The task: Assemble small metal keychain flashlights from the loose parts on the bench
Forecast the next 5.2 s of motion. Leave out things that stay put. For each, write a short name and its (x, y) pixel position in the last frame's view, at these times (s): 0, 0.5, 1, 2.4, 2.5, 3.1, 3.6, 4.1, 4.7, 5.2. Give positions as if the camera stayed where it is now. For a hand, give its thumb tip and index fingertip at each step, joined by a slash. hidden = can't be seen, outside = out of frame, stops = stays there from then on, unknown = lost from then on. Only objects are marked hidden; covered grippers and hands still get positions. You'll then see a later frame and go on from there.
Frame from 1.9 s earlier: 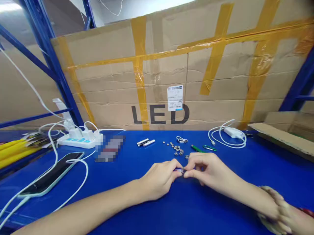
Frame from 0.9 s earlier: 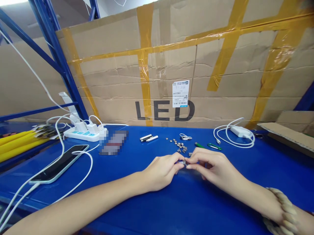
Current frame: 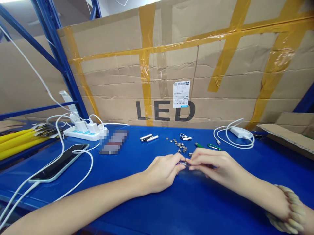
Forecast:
silver flashlight end cap: (187, 164) (187, 168) (187, 169) (188, 161) (188, 161) (187, 157) (185, 158) (187, 160) (187, 165) (187, 162)
left hand: (183, 164)/(186, 165) (183, 168)/(183, 172) (184, 170)/(186, 172) (185, 166)/(190, 159) (184, 163)/(190, 159) (183, 162)/(186, 159) (183, 162)/(185, 159) (183, 162)/(186, 162) (183, 167)/(185, 168) (183, 165)/(192, 163)
right hand: (193, 165)/(189, 171) (191, 166)/(190, 173) (189, 168)/(191, 175) (187, 164)/(194, 166) (187, 163)/(193, 165) (188, 153)/(190, 157) (186, 158)/(188, 159) (190, 159)/(190, 162) (186, 165)/(192, 170) (184, 164)/(193, 169)

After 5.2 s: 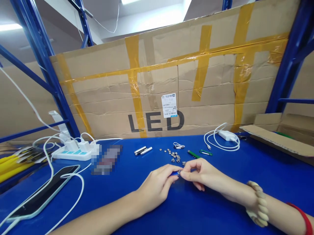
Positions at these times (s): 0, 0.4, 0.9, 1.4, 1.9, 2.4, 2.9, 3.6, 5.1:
left hand: (176, 176)/(185, 173) (174, 174)/(181, 174) (174, 174)/(181, 173) (174, 173)/(180, 172) (174, 173)/(180, 172) (175, 173)/(180, 169) (175, 174)/(181, 173) (175, 176)/(181, 177) (175, 176)/(181, 179)
right hand: (176, 176)/(186, 179) (176, 173)/(183, 180) (175, 172)/(184, 179) (175, 171)/(183, 178) (173, 172)/(182, 178) (180, 171)/(179, 169) (184, 169)/(177, 172) (183, 173)/(181, 176) (181, 173)/(182, 176)

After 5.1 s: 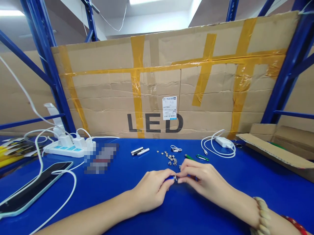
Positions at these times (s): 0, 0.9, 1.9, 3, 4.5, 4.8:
right hand: (179, 176)/(179, 180) (179, 178)/(180, 181) (173, 181)/(181, 183) (175, 178)/(180, 183) stops

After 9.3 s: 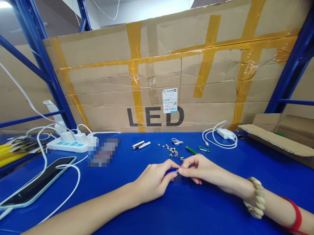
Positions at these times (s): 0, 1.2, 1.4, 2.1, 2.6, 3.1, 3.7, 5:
blue flashlight barrel: (173, 170) (171, 164) (171, 162) (173, 171) (173, 167) (172, 168) (171, 166) (173, 174)
silver flashlight end cap: (178, 170) (176, 164) (176, 162) (178, 172) (177, 167) (179, 168) (177, 166) (179, 174)
left hand: (176, 173)/(181, 171) (173, 166)/(178, 163) (173, 164)/(178, 162) (174, 171)/(180, 176) (173, 168)/(178, 167) (176, 171)/(183, 162) (173, 167)/(180, 166) (178, 178)/(180, 179)
right hand: (176, 169)/(183, 177) (176, 167)/(182, 168) (176, 166)/(182, 168) (175, 174)/(184, 177) (174, 171)/(184, 174) (177, 171)/(183, 174) (177, 166)/(181, 163) (187, 170)/(185, 179)

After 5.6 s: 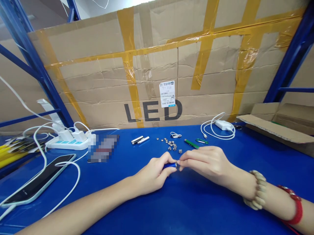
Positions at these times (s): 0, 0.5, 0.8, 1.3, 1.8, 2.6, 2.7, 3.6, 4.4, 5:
blue flashlight barrel: (171, 165) (170, 164) (169, 163) (169, 163) (170, 162) (169, 156) (168, 156) (171, 162) (169, 165) (172, 169)
silver flashlight end cap: (178, 164) (176, 164) (175, 162) (175, 163) (175, 161) (173, 155) (173, 155) (176, 162) (176, 165) (178, 170)
left hand: (174, 168)/(175, 169) (174, 166)/(173, 168) (172, 163)/(173, 167) (172, 164)/(173, 168) (172, 163)/(180, 161) (170, 157)/(174, 160) (170, 157)/(174, 160) (173, 164)/(177, 166) (174, 166)/(178, 165) (177, 171)/(181, 172)
right hand: (187, 160)/(183, 167) (179, 161)/(181, 167) (174, 163)/(181, 167) (171, 166)/(181, 168) (171, 165)/(181, 167) (180, 156)/(175, 155) (182, 155)/(176, 155) (176, 162)/(180, 163) (174, 165)/(178, 168) (177, 173)/(186, 169)

